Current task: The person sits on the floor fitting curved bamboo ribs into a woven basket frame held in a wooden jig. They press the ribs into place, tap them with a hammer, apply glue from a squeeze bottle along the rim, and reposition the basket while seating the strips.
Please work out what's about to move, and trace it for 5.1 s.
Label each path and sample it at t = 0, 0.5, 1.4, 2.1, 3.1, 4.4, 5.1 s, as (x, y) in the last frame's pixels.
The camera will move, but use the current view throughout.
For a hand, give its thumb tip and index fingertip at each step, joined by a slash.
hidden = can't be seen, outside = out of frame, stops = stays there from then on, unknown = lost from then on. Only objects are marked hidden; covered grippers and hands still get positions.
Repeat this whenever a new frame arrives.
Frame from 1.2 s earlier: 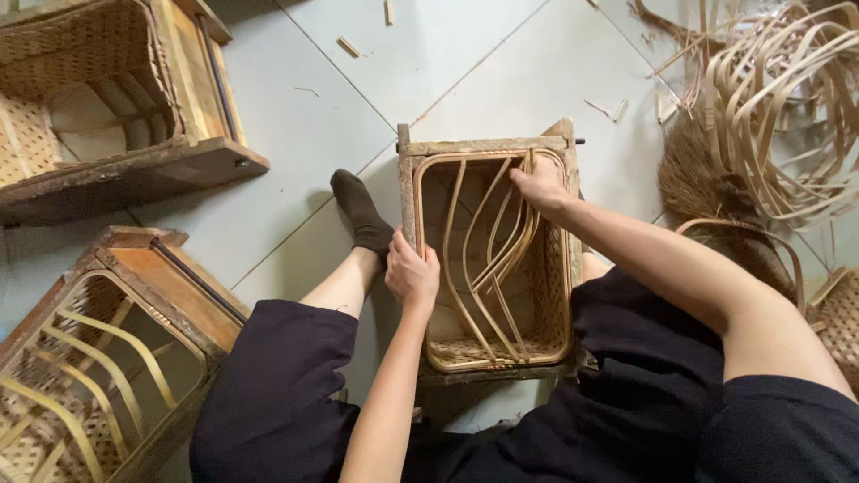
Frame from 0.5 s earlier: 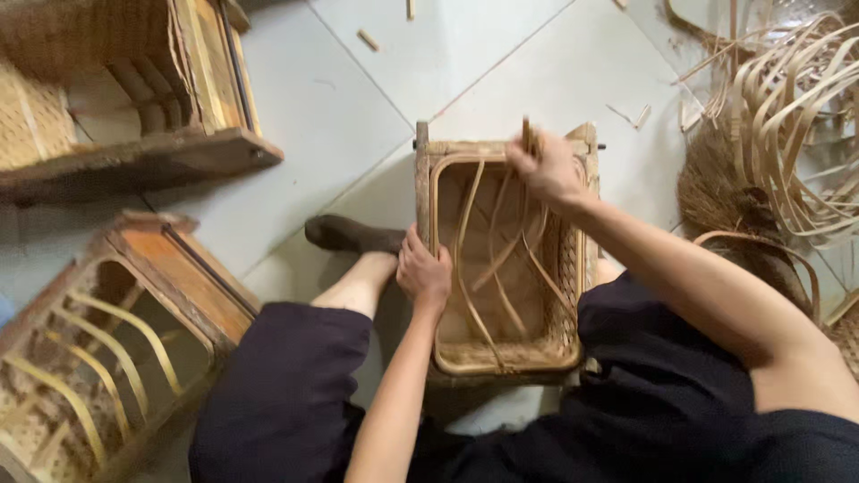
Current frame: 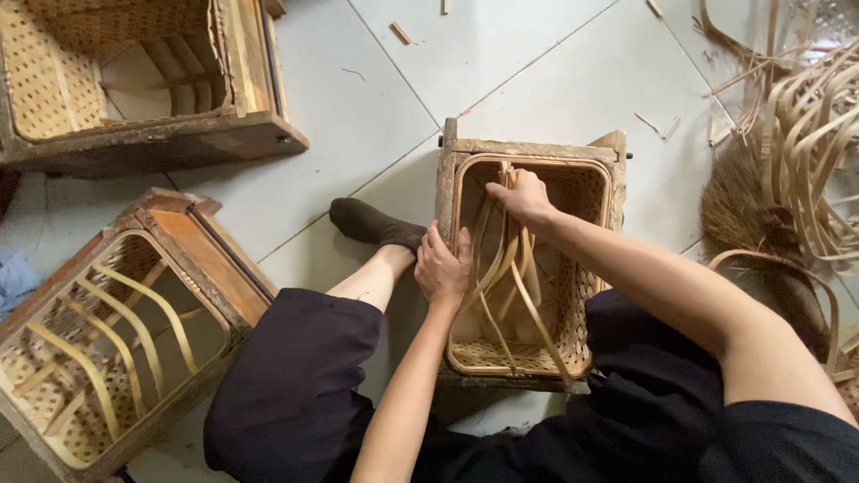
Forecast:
bunch of curved bamboo ribs: (510, 255) (514, 236) (426, 204) (379, 72) hidden hidden hidden
pair of long bamboo strips: hidden hidden hidden hidden (516, 284) (727, 127) (676, 284)
bunch of short thin bamboo ribs: hidden hidden (502, 293) (502, 293) (502, 293) (502, 293) (485, 289)
left hand: (464, 231)/(432, 221) (503, 246)/(491, 221) (420, 183)/(423, 171) (483, 203)/(439, 169) (472, 227)/(446, 187) (460, 217)/(433, 179) (447, 252)/(420, 216)
right hand: (493, 185)/(506, 198) (482, 190)/(479, 188) (446, 252)/(431, 199) (385, 92)/(394, 75) (540, 210)/(544, 193) (695, 167)/(723, 131) (473, 325)/(470, 320)

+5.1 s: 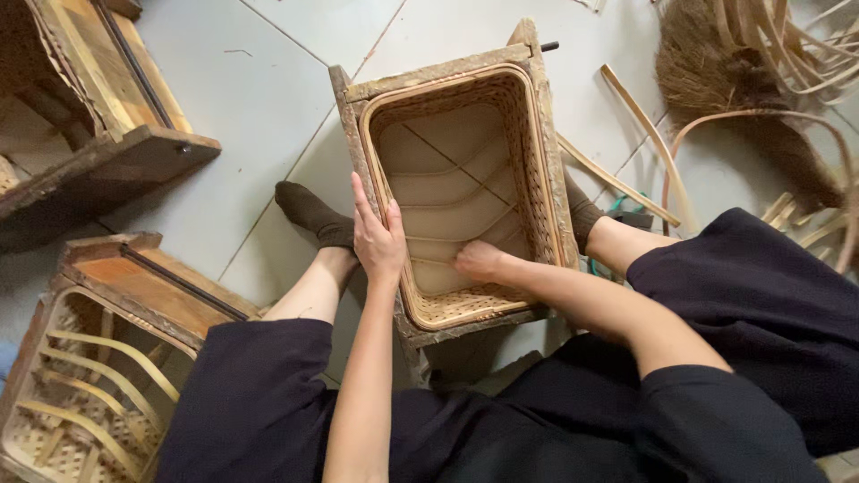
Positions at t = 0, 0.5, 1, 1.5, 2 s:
bunch of short thin bamboo ribs: (450, 228) (447, 229) (448, 218) (462, 186) (462, 163)
left hand: (393, 203)/(350, 173) (390, 210)/(348, 181) (389, 213)/(347, 183) (390, 213)/(347, 183) (374, 213)/(345, 190)
right hand: (456, 268)/(453, 264) (458, 278)/(450, 271) (451, 254)/(451, 247) (453, 226)/(450, 218) (440, 202)/(433, 190)

